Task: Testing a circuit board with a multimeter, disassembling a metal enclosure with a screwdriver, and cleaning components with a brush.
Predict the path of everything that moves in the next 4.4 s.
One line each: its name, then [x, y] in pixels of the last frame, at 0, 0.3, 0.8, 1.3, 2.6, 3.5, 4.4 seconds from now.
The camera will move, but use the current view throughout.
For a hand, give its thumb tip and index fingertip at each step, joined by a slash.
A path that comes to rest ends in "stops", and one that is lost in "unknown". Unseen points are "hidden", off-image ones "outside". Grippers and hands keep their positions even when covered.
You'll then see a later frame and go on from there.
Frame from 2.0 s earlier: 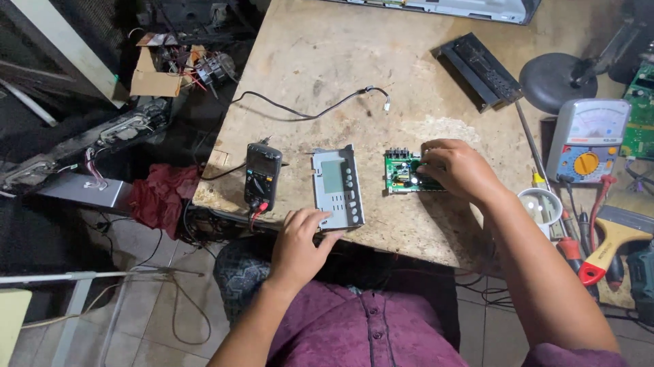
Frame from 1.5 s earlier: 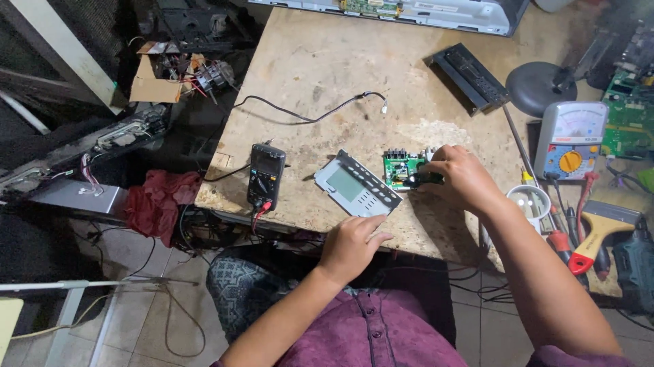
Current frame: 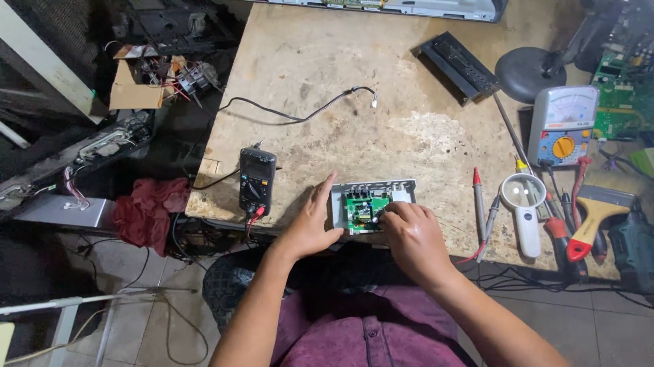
left hand: [340, 235]/[337, 175] [342, 235]/[334, 177] [341, 235]/[336, 178] [342, 235]/[336, 179] [361, 237]/[347, 179] [362, 242]/[358, 180] [368, 238]/[358, 174]
right hand: [384, 227]/[383, 223] [387, 224]/[386, 220] [389, 219]/[387, 216] [388, 220]/[387, 216] [397, 229]/[403, 211] [404, 224]/[405, 222] [406, 221]/[407, 214]

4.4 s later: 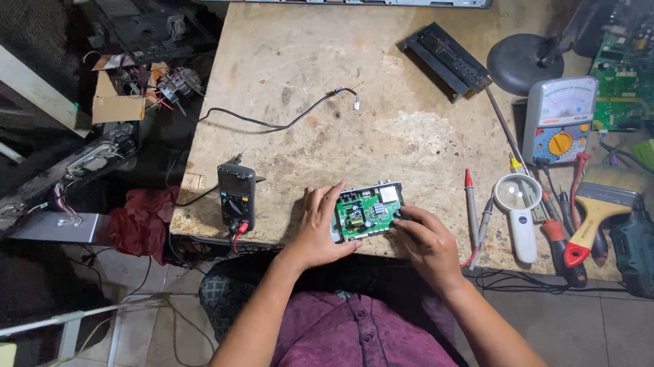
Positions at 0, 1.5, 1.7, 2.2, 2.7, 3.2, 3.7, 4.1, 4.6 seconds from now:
small green circuit board: [368, 211] [383, 200] [377, 200] [372, 198] [368, 200] [371, 198] [378, 182] [383, 189] [374, 183]
grey metal enclosure tray: [365, 212] [372, 200] [366, 200] [362, 198] [358, 199] [361, 196] [371, 173] [382, 177] [377, 176]
long screwdriver with red and black handle: [540, 194] [537, 201] [535, 201] [648, 217] outside outside [609, 259] [608, 263] [538, 263]
left hand: [356, 249]/[343, 183] [371, 229]/[374, 173] [370, 228]/[369, 170] [367, 230]/[366, 170] [358, 229]/[368, 170] [363, 221]/[382, 171] [353, 189]/[393, 203] [355, 183]/[405, 178] [378, 221]/[352, 170]
right hand: [394, 230]/[395, 222] [549, 252]/[564, 240] [545, 260]/[571, 254] outside outside [630, 225]/[623, 213] [574, 233]/[566, 217] [575, 237]/[569, 222] [542, 274]/[525, 249]

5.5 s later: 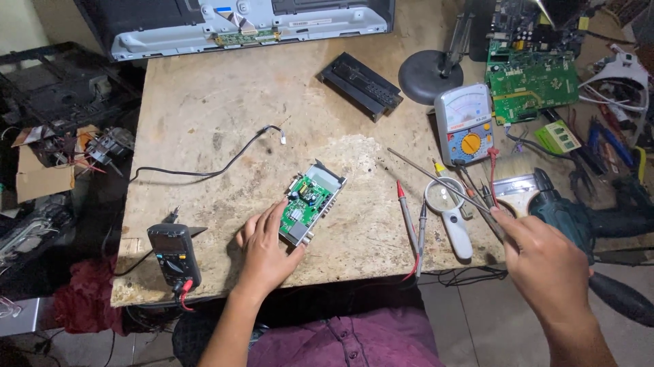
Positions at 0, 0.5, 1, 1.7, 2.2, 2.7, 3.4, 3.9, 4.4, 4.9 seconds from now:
small green circuit board: [305, 208] [304, 209] [304, 209] [292, 204] [292, 204] [292, 204] [304, 199] stops
long screwdriver with red and black handle: [506, 224] [501, 224] [498, 226] [478, 238] [471, 256] [469, 266] [455, 274] [440, 271] stops
left hand: [302, 246]/[285, 202] [303, 249]/[287, 204] [310, 240]/[288, 203] [345, 196]/[343, 182] [346, 200]/[347, 193] [340, 238]/[339, 227] [322, 225]/[314, 202] [321, 212]/[322, 197] [320, 211]/[322, 197] [321, 217]/[322, 200]
right hand: [512, 239]/[494, 213] [491, 234]/[477, 211] [488, 235]/[476, 214] [492, 256]/[475, 233] [483, 271]/[465, 248] [488, 280]/[465, 265] [456, 284]/[442, 267] [435, 280]/[427, 264] stops

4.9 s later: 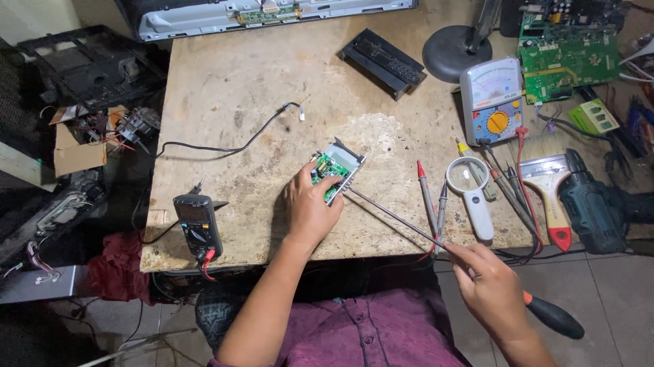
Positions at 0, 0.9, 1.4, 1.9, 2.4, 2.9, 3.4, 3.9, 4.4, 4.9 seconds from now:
small green circuit board: [323, 180] [324, 179] [324, 180] [324, 180] [324, 178] [323, 178] [323, 179] [325, 178] [324, 178] [314, 194]
grey metal enclosure tray: [330, 174] [330, 174] [330, 174] [328, 174] [327, 173] [325, 173] [325, 173] [325, 172] [324, 173] [310, 186]
left hand: [339, 197]/[341, 181] [339, 196]/[342, 183] [339, 196]/[341, 183] [339, 196]/[341, 183] [338, 196]/[341, 184] [337, 197]/[341, 184] [338, 197]/[341, 185] [334, 200]/[341, 183] [334, 200]/[341, 184] [344, 212]/[322, 186]
right hand: [454, 264]/[445, 247] [453, 263]/[446, 247] [452, 265]/[441, 247] [444, 257]/[444, 252] [446, 252]/[443, 252] [437, 255]/[442, 252] [434, 252]/[436, 248] [432, 254]/[435, 248] [434, 248]/[434, 244] [458, 246]/[452, 231]

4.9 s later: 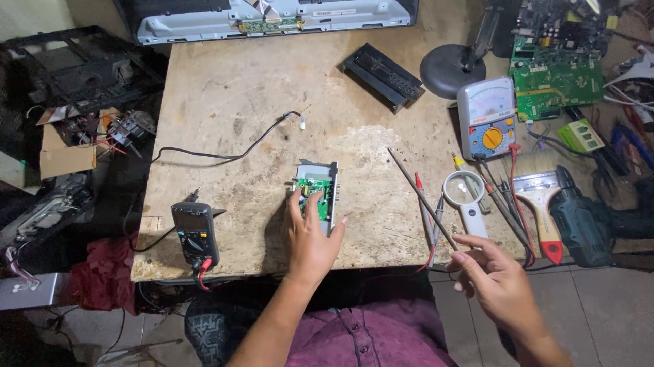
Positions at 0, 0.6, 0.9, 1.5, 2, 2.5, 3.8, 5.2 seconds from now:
small green circuit board: [315, 202] [353, 215] [361, 216] [361, 216] [361, 212] [359, 217] [352, 221] [352, 221]
grey metal enclosure tray: [316, 195] [347, 212] [346, 208] [346, 208] [358, 206] [355, 213] [345, 220] [345, 220]
long screwdriver with red and black handle: [460, 255] [428, 279] [449, 280] [486, 297] [528, 251] [524, 239] [538, 277] [482, 169]
left hand: [344, 221]/[322, 195] [364, 230]/[365, 198] [373, 210]/[376, 188] [389, 208]/[396, 209] [346, 242]/[361, 185] [368, 254]/[349, 188] [357, 197]/[353, 190] [345, 231]/[342, 225]
right hand: [457, 256]/[451, 241] [415, 263]/[400, 253] [432, 261]/[420, 255] [429, 263]/[419, 250] [470, 207]/[472, 194] [465, 194]/[460, 191] [465, 248]/[456, 236] [411, 195]/[405, 192]

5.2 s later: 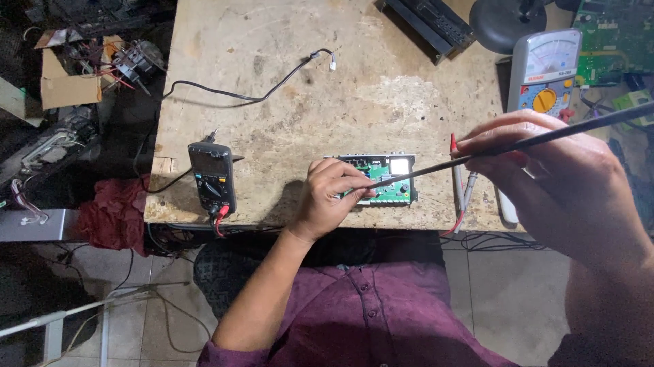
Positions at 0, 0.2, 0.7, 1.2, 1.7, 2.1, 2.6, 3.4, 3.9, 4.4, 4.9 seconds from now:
long screwdriver with red and black handle: [577, 128] [590, 144] [608, 182] [565, 183] [500, 156] [501, 154] [491, 147] [505, 158] [500, 138] [512, 159] [511, 135]
left hand: [374, 192]/[373, 186] [396, 218]/[388, 168] [384, 207]/[392, 175] stops
right hand: [475, 155]/[468, 151] [505, 166]/[497, 161] [509, 189]/[514, 181] [486, 190]/[488, 180] [441, 183]/[452, 164] [431, 185]/[454, 169] [439, 174]/[441, 167] [452, 186]/[454, 168] [450, 170]/[439, 161] [452, 184]/[448, 168] [442, 177]/[456, 161]

